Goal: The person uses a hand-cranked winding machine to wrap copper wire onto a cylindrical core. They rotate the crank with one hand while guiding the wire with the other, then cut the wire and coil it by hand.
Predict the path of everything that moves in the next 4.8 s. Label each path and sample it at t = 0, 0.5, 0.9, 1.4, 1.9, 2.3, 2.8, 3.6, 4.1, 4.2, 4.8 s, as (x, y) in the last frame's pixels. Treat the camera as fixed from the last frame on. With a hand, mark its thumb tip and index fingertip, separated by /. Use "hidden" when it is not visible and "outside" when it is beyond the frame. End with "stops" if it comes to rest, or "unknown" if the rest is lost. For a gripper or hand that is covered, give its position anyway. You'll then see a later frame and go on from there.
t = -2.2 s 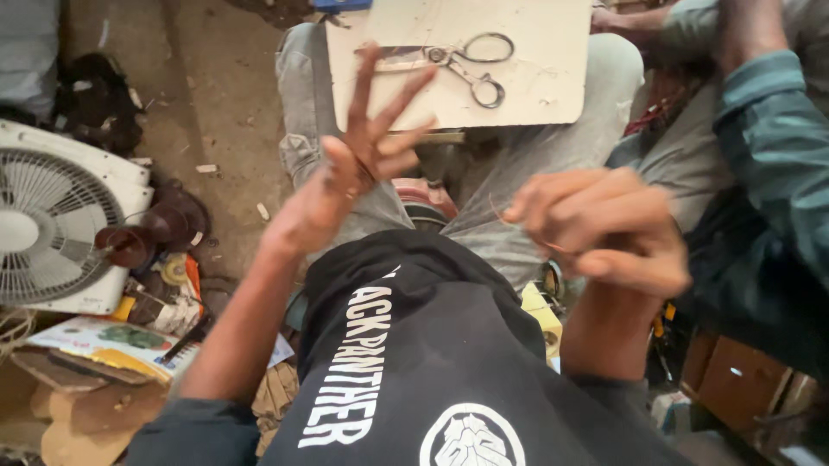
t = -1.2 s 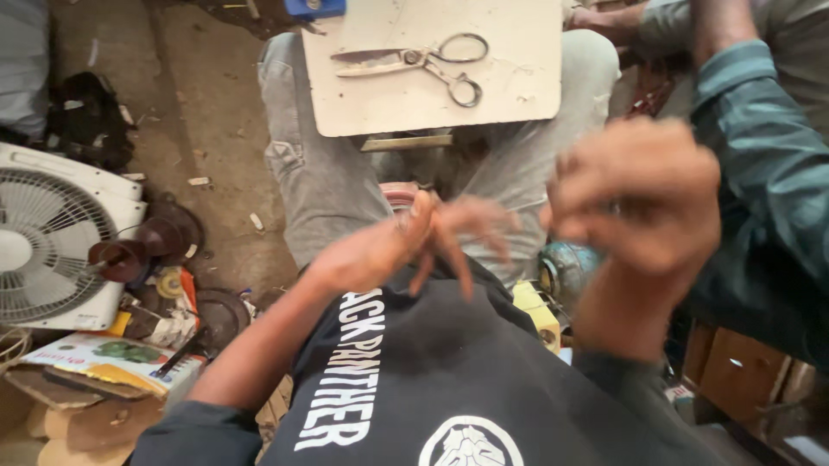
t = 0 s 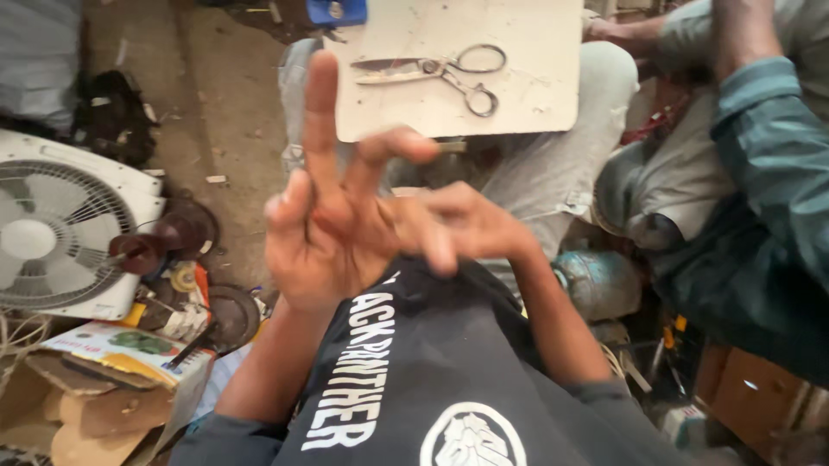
coil of thin copper wire: (342, 236) (437, 256) (211, 250) (487, 334) (444, 277) (284, 253) (498, 341) (475, 244) (373, 188) (434, 218) (351, 176)
left hand: (292, 170)/(319, 64) (448, 226)/(497, 238) (273, 233)/(329, 169) (465, 354)/(564, 347) (462, 274)/(498, 278) (233, 207)/(381, 124) (447, 287)/(563, 273) (462, 210)/(533, 189) (328, 151)/(368, 100) (412, 190)/(470, 169) (310, 134)/(361, 88)
right hand: (423, 233)/(410, 219) (508, 234)/(507, 222) (433, 270)/(424, 255) (513, 215)/(504, 204) (580, 301)/(570, 291) (445, 254)/(439, 240) (523, 183)/(519, 173) (613, 213)/(594, 199) (551, 352)/(537, 343) (569, 321)/(559, 317) (485, 317)/(470, 294)

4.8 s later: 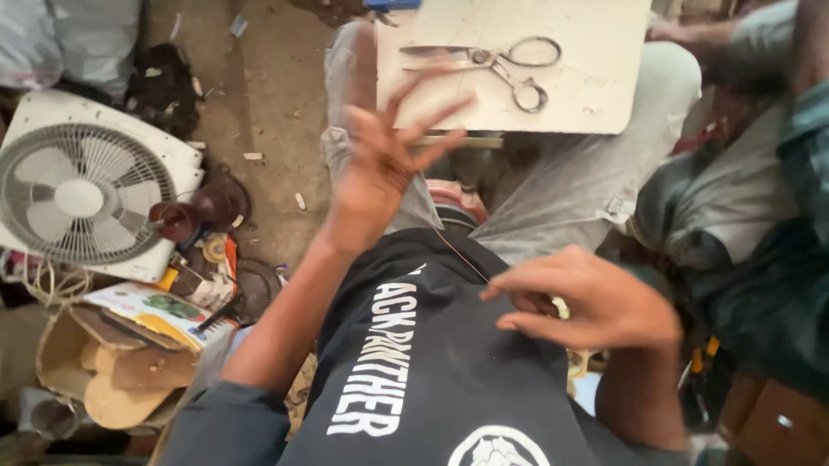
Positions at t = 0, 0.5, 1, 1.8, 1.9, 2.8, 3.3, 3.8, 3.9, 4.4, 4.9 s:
coil of thin copper wire: (386, 162) (375, 222) (512, 332) (363, 191) (368, 128) (514, 343) (490, 304) (398, 226) (465, 293) (410, 204) (340, 160)
left hand: (350, 115)/(404, 72) (322, 167)/(372, 103) (495, 336)/(567, 341) (328, 165)/(550, 99) (331, 92)/(455, 22) (539, 310)/(612, 353) (556, 321)/(601, 314) (451, 240)/(512, 193) (499, 322)/(568, 296) (466, 194)/(501, 193) (331, 158)/(413, 107)
right hand: (509, 319)/(495, 293) (469, 222)/(456, 203) (524, 173)/(521, 158) (481, 241)/(469, 223) (502, 284)/(488, 269) (542, 184)/(526, 177) (576, 305)/(576, 281) (554, 329)/(548, 315) (595, 273)/(587, 260) (536, 286)/(532, 275) (493, 293)/(480, 287)

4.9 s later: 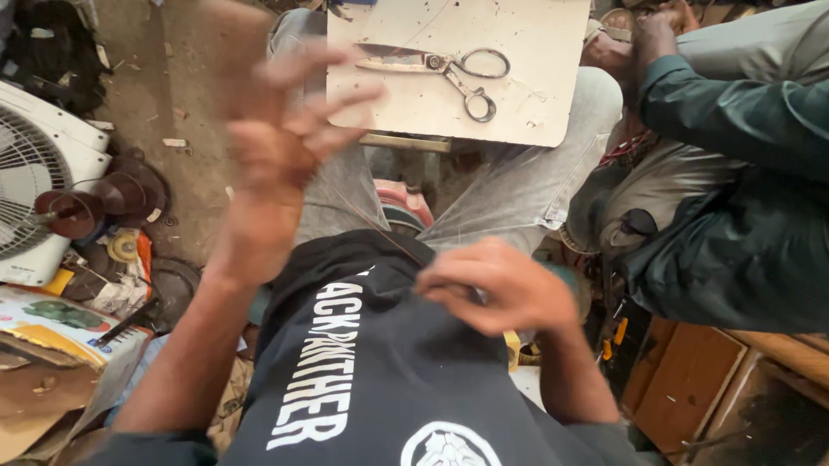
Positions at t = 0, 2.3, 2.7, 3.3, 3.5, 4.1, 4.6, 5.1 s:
coil of thin copper wire: (293, 158) (292, 72) (292, 67) (293, 56) (294, 51) (343, 107) (351, 298) (484, 322)
left hand: (292, 159)/(376, 109) (456, 51)/(474, 21) unknown
right hand: (444, 295)/(432, 289) outside/(660, 3) (666, 13)/(583, 23) (468, 126)/(468, 110) (445, 202)/(435, 190) (438, 225)/(432, 210) (459, 128)/(444, 120) (527, 116)/(518, 107)

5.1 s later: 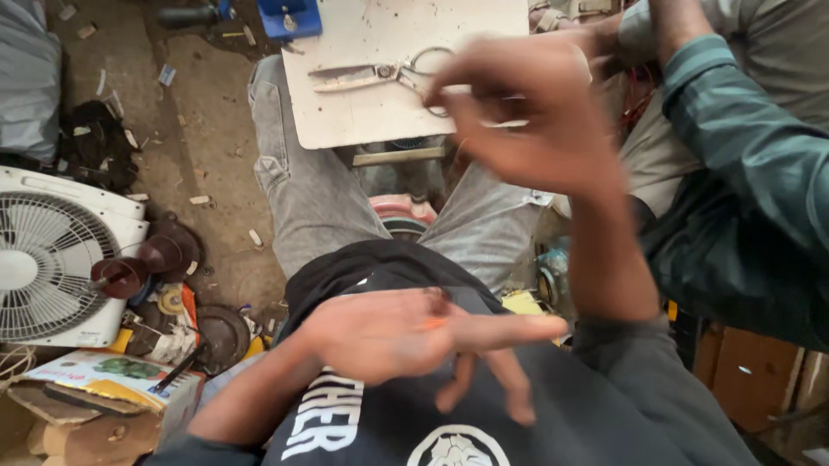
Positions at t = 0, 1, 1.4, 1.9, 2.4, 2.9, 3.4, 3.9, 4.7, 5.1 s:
coil of thin copper wire: (434, 317) (301, 171) (379, 249) (411, 266) (392, 187) (383, 154) (359, 146) (343, 171) (373, 166) (363, 155)
left hand: (425, 314)/(514, 315) (193, 132)/(250, 175) (395, 270)/(370, 318) (427, 299)/(376, 332) (341, 158)/(388, 198) (369, 123)/(373, 142) (313, 135)/(335, 160) (316, 155)/(353, 164) (360, 156)/(365, 159) (350, 144)/(357, 149)
right hand: (445, 117)/(434, 111) (423, 205)/(418, 194) (404, 234)/(369, 200) (422, 263)/(391, 225) (416, 183)/(410, 173) (409, 151)/(399, 126) (383, 139)/(376, 106) (387, 149)/(349, 130) (412, 119)/(397, 109) (444, 141)/(451, 119)

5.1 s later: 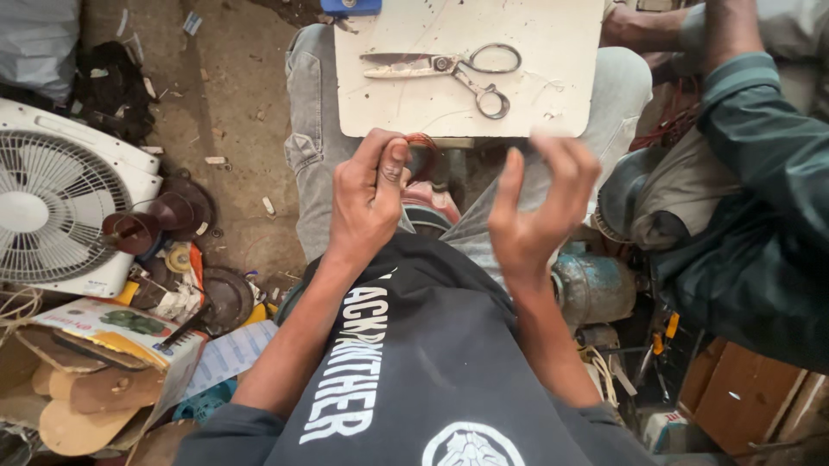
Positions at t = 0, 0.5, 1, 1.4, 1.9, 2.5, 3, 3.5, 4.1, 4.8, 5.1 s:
coil of thin copper wire: (416, 155) (427, 164) (435, 162) (436, 155) (438, 172) (434, 172) (438, 159) (460, 163) (459, 174) (458, 181) (453, 178)
left hand: (406, 143)/(409, 147) (421, 165)/(423, 159) (426, 161)/(427, 155) (428, 151)/(430, 150) (429, 164)/(434, 158) (409, 176)/(431, 152) (421, 159)/(433, 142) (440, 163)/(451, 143) (426, 178)/(452, 156) (436, 181)/(453, 164) (434, 173)/(443, 156)
right hand: (505, 152)/(519, 133) (429, 168)/(436, 152) (436, 181)/(437, 162) (440, 159)/(457, 143) (488, 135)/(485, 127) (441, 187)/(429, 177) (443, 172)/(441, 157) (497, 132)/(486, 123) (470, 199)/(460, 190) (470, 157)/(444, 156) (469, 183)/(486, 154)

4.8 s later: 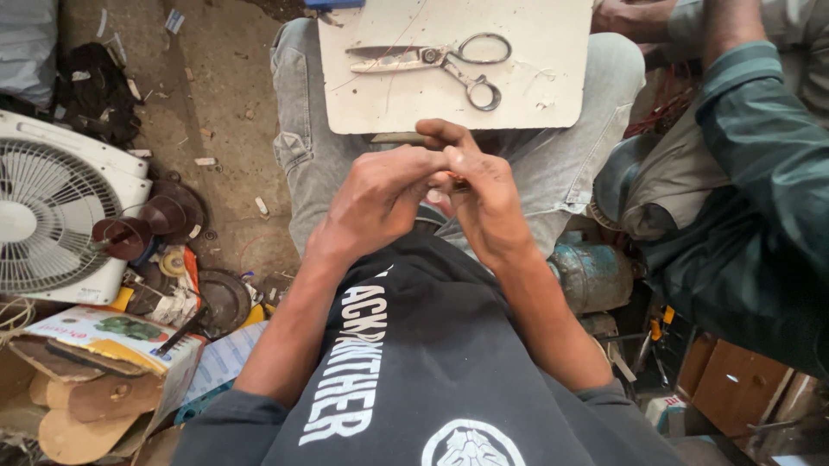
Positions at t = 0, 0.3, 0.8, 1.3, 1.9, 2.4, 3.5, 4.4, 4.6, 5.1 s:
coil of thin copper wire: (452, 177) (447, 174) (443, 181) (437, 184) (452, 181) (442, 186) (431, 162) (426, 160) (425, 151) (420, 155)
left hand: (430, 178)/(446, 160) (427, 169)/(436, 152) (418, 176)/(432, 159) (425, 180)/(434, 164) (447, 177)/(451, 168) (439, 183)/(447, 166) (429, 156)/(432, 144) (425, 142)/(423, 139) (422, 134)/(421, 139) (408, 140)/(415, 142)
right hand: (463, 152)/(437, 152) (463, 179)/(479, 149) (440, 205)/(437, 190) (462, 165)/(439, 194) (477, 144)/(492, 136) (449, 189)/(450, 179) (443, 180)/(452, 169) (457, 165)/(470, 142) (430, 180)/(439, 156) (423, 175)/(432, 170)

